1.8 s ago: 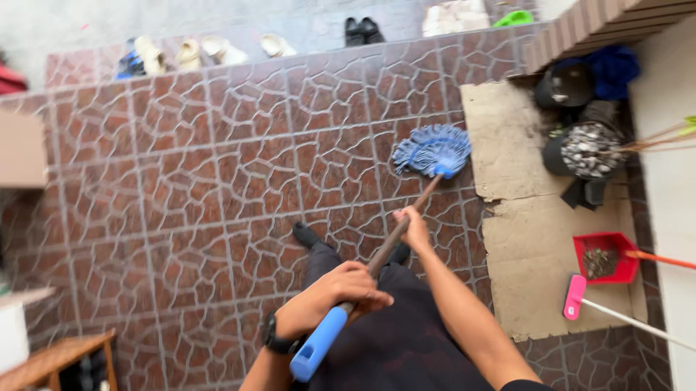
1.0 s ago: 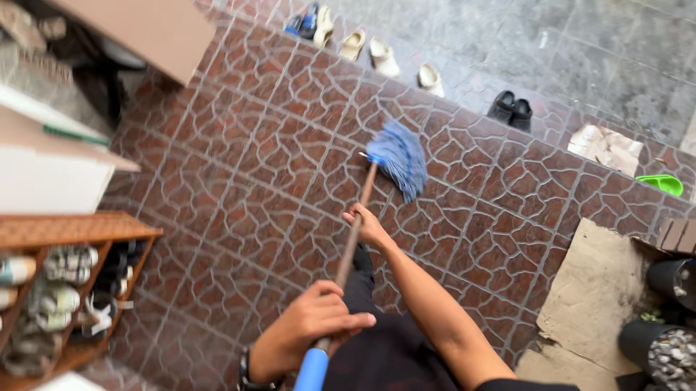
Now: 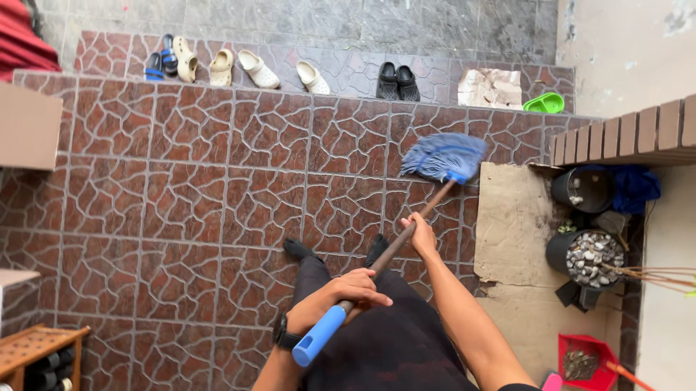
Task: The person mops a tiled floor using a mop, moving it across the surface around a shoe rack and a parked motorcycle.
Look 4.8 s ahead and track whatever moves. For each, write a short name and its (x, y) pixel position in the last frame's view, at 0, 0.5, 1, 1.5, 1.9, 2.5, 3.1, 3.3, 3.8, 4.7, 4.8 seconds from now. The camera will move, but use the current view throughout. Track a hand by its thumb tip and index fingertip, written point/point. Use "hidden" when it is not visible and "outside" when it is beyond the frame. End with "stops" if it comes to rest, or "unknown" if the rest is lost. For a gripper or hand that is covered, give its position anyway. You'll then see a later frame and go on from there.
blue string mop with brown handle: (396, 245) (363, 239) (279, 271) (351, 229) (418, 217) (267, 278) (210, 319) (253, 292) (329, 249) (131, 265) (110, 280)
left hand: (368, 311)/(389, 304) (342, 320)/(362, 312) (272, 366)/(276, 362) (337, 313)/(362, 299) (400, 277)/(421, 267) (225, 376)/(229, 367) outside outside (293, 319)/(306, 286) (35, 371)/(27, 364) outside
right hand: (401, 221)/(408, 224) (364, 212)/(371, 215) (285, 238)/(295, 233) (358, 199)/(358, 196) (421, 188)/(428, 190) (284, 233)/(294, 232) (246, 273)/(245, 265) (283, 248)/(287, 243) (345, 212)/(351, 216) (172, 219)/(183, 217) (153, 240)/(165, 234)

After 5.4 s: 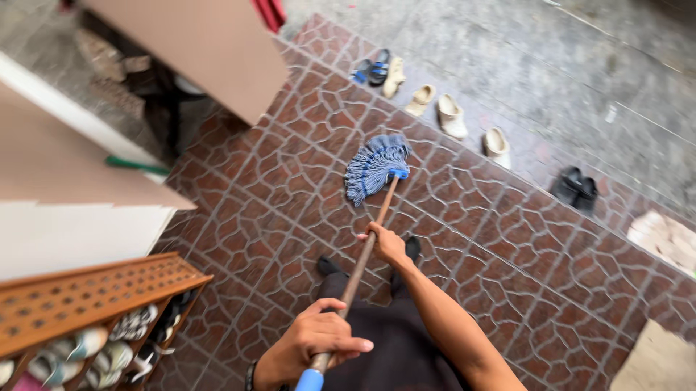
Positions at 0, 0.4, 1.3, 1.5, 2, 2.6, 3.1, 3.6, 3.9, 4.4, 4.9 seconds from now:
blue string mop with brown handle: (363, 257) (456, 255) (351, 213) (313, 222) (344, 237) (331, 244) (256, 239) (300, 199) (339, 152) (316, 148) (266, 194)
left hand: (353, 356)/(362, 347) (463, 317)/(478, 305) (350, 264)/(355, 256) (315, 291)/(320, 280) (327, 303)/(328, 294) (292, 292)/(300, 286) (240, 307)/(241, 292) (302, 232)/(293, 212) (353, 194)/(354, 174) (290, 149)/(285, 136) (261, 215)/(243, 208)
right hand: (360, 236)/(369, 233) (449, 232)/(451, 238) (351, 180)/(359, 180) (312, 199)/(321, 197) (354, 213)/(362, 213) (353, 213)/(357, 220) (264, 212)/(267, 210) (314, 189)/(310, 186) (338, 146)/(344, 145) (329, 130)/(335, 133) (261, 171)/(266, 175)

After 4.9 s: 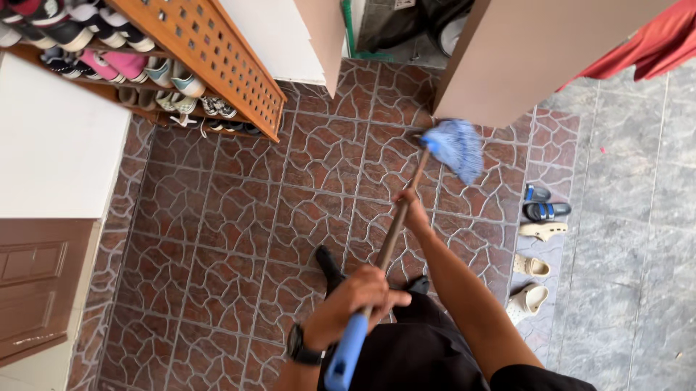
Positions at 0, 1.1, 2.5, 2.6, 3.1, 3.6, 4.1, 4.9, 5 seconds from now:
blue string mop with brown handle: (390, 239) (389, 273) (299, 268) (326, 266) (350, 258) (237, 228) (227, 236) (342, 219) (330, 213)
left hand: (394, 307)/(399, 300) (353, 348)/(366, 350) (249, 356)/(259, 360) (273, 350)/(287, 356) (305, 308)/(310, 312) (170, 281)/(171, 271) (177, 312)/(178, 299) (289, 242)/(294, 237) (273, 241)/(278, 236)
right hand: (397, 193)/(394, 196) (400, 259)/(404, 248) (323, 252)/(322, 243) (345, 253)/(348, 241) (380, 231)/(384, 235) (273, 207)/(274, 201) (252, 221)/(263, 217) (374, 208)/(378, 208) (364, 203)/(367, 205)

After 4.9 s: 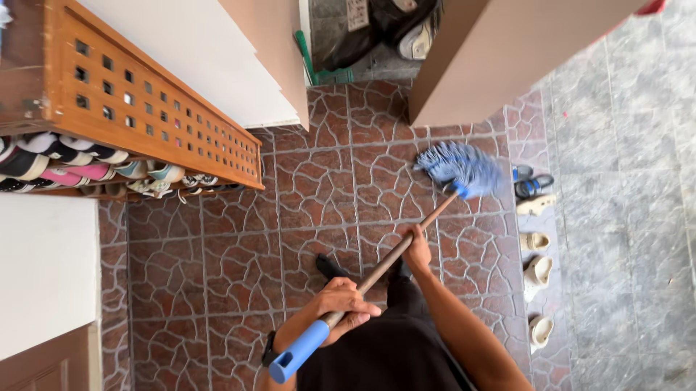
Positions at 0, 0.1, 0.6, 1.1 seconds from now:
blue string mop with brown handle: (389, 260) (377, 257) (258, 268) (238, 277)
left hand: (371, 316)/(378, 311) (357, 321)/(362, 315) (205, 338)/(207, 335) (212, 372)/(199, 372)
right hand: (403, 232)/(406, 231) (392, 229)/(395, 230) (285, 231)/(289, 225) (257, 253)/(264, 245)

